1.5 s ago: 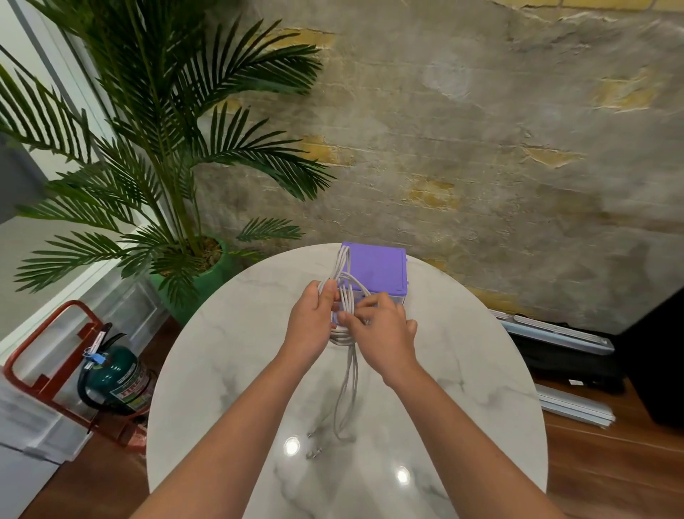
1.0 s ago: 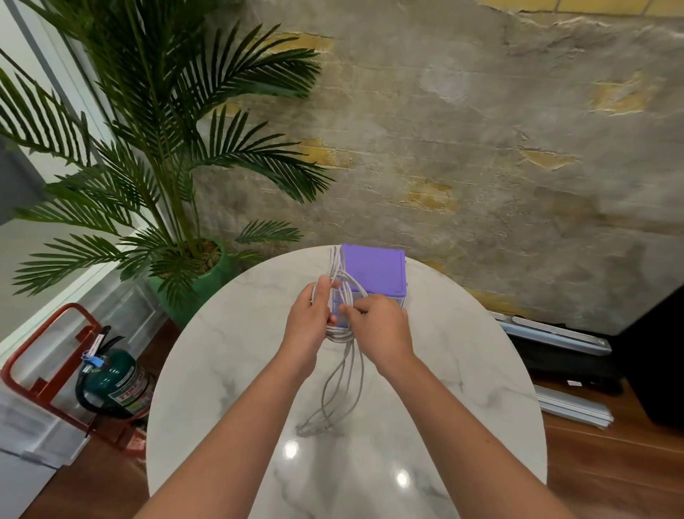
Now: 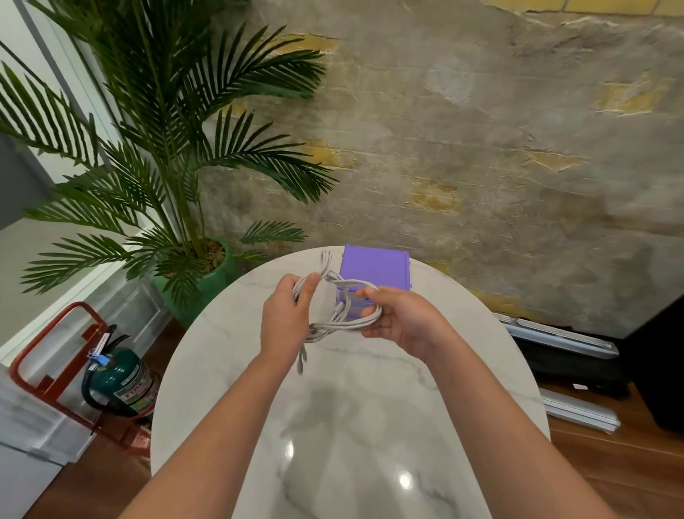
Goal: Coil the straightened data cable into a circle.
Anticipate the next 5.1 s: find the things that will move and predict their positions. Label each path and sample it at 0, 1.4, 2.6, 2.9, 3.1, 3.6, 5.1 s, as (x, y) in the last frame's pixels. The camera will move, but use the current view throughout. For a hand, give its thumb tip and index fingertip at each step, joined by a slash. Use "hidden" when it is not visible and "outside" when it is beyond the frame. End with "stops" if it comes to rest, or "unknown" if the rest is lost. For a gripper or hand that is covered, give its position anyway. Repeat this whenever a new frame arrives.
light gray data cable: (333, 304) (327, 298) (316, 307) (323, 310) (330, 317) (334, 316) (361, 331)
left hand: (312, 272)/(306, 296) (301, 271)/(310, 295) (309, 259)/(294, 291) (314, 268)/(306, 296) (313, 282)/(319, 302) (319, 272)/(317, 300) (353, 296)/(359, 314)
right hand: (363, 295)/(354, 299) (354, 316)/(343, 339) (335, 327)/(345, 352) (350, 319)/(351, 328) (359, 315)/(362, 324) (359, 311)/(369, 319) (395, 281)/(404, 319)

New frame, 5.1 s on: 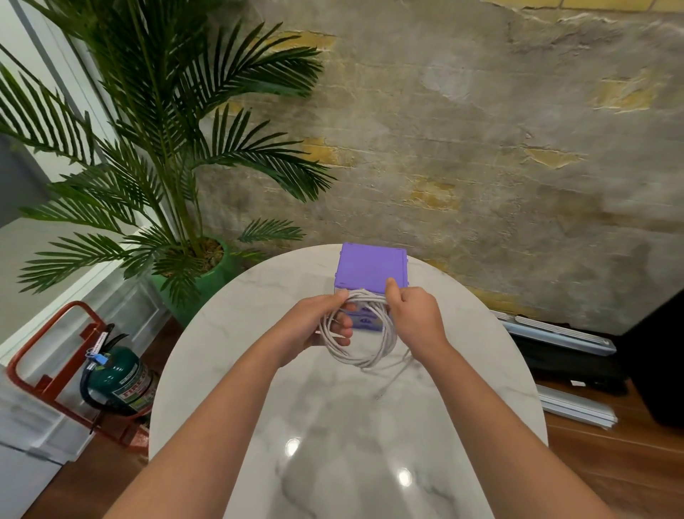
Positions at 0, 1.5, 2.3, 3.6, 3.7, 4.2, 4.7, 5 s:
light gray data cable: (358, 329) (351, 329) (365, 369) (357, 320) (358, 323) (361, 315) stops
left hand: (349, 293)/(355, 311) (351, 309)/(355, 300) (368, 335)/(362, 350) (331, 297)/(343, 310) (336, 303)/(346, 318) (335, 299)/(348, 311) (339, 296)/(346, 311) (344, 298)/(351, 306)
right hand: (392, 278)/(400, 316) (361, 315)/(376, 326) (356, 297)/(387, 325) (379, 344)/(375, 350) (382, 324)/(375, 329) (378, 307)/(368, 311) (363, 311)/(352, 323) (356, 340)/(364, 332)

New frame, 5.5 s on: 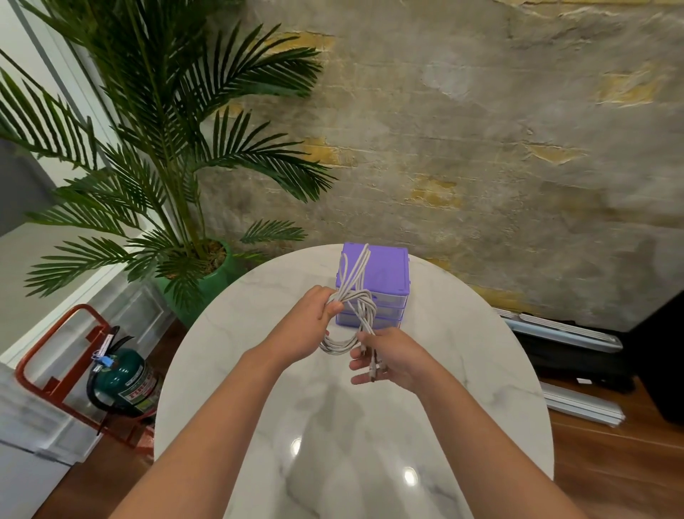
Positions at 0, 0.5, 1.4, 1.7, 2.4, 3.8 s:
light gray data cable: (352, 312) (336, 310) (328, 304) (314, 293) (332, 296) (332, 309)
left hand: (341, 296)/(344, 296) (322, 295)/(324, 302) (305, 285)/(310, 296) (287, 267)/(294, 276) (314, 274)/(315, 280) (318, 263)/(309, 297)
right hand: (359, 336)/(352, 346) (353, 330)/(353, 351) (355, 315)/(351, 336) (351, 347)/(362, 367) (362, 311)/(361, 322) (356, 296)/(354, 308)

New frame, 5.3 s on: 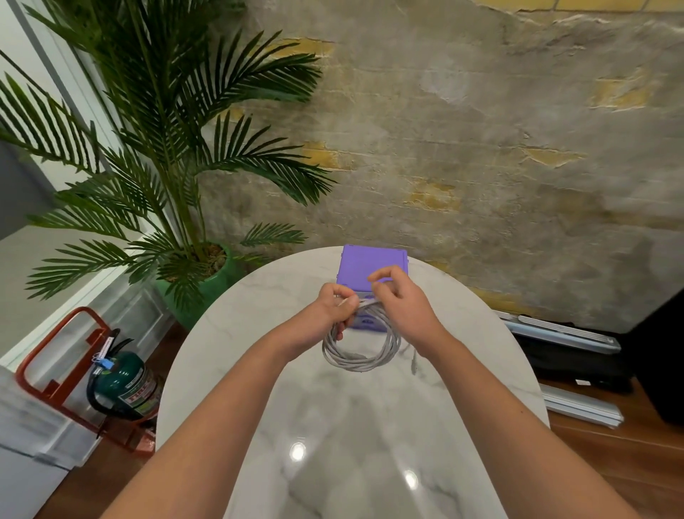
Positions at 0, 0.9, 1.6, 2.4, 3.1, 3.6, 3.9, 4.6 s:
light gray data cable: (360, 334) (343, 324) (348, 337) (352, 332) (349, 326) (357, 324) (348, 325) (345, 328)
left hand: (359, 297)/(353, 298) (332, 284)/(334, 291) (341, 296)/(344, 304) (343, 296)/(347, 302) (341, 288)/(343, 292) (347, 289)/(344, 288) (342, 284)/(334, 290) (351, 302)/(332, 301)
right hand: (377, 283)/(369, 282) (379, 318)/(381, 334) (379, 352)/(372, 348) (381, 319)/(369, 316) (372, 339)/(351, 337) (346, 338)/(362, 333) (338, 338)/(357, 346) (345, 359)/(344, 377)

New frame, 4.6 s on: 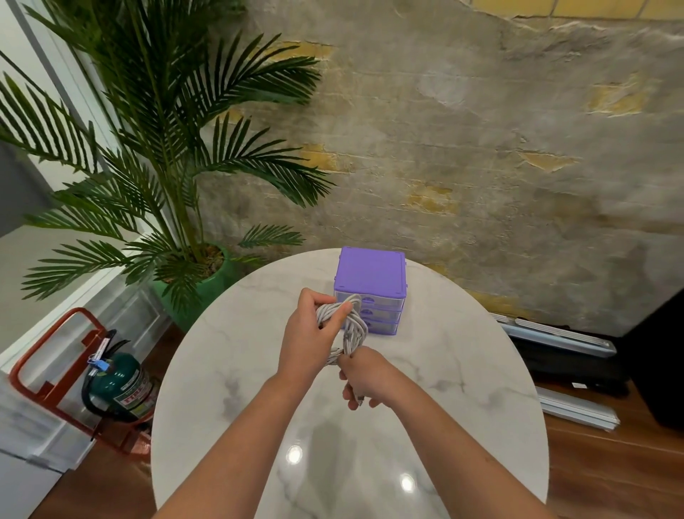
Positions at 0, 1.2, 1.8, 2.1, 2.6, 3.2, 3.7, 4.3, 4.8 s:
light gray data cable: (342, 330) (329, 332) (334, 320) (329, 324) (335, 318) (336, 317) (335, 314) (342, 320) (350, 328)
left hand: (349, 304)/(330, 302) (316, 285)/(298, 312) (322, 282)/(327, 299) (321, 291)/(319, 301) (321, 279)/(325, 293) (318, 279)/(323, 290) (320, 270)/(318, 288) (330, 278)/(332, 296) (339, 285)/(341, 308)
right hand: (342, 361)/(341, 379) (343, 334)/(351, 369) (366, 326)/(361, 353) (364, 319)/(370, 342) (365, 318)/(374, 330) (360, 323)/(368, 337) (361, 325)/(370, 338) (361, 354)/(362, 357) (349, 335)/(342, 348)

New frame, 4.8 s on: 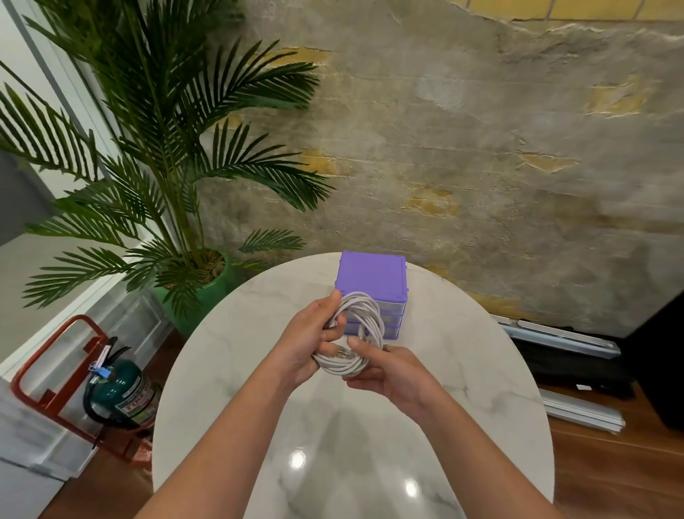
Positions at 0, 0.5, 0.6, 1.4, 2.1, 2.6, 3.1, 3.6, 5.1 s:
light gray data cable: (351, 334) (350, 325) (348, 326) (358, 337) (354, 343) (361, 350) (344, 355) (365, 374) (346, 361)
left hand: (339, 291)/(341, 314) (338, 285)/(332, 296) (333, 283)/(331, 295) (344, 287)/(353, 294) (348, 291)/(353, 295) (330, 327)/(347, 345) (321, 329)/(335, 346) (352, 339)/(366, 352) (343, 345)/(342, 355)
right hand: (350, 341)/(343, 354) (347, 337)/(344, 338) (346, 333)/(339, 334) (340, 347)/(334, 344) (329, 358)/(325, 356) (345, 356)/(331, 347) (368, 333)/(361, 353) (393, 324)/(379, 362) (363, 359)/(357, 343)

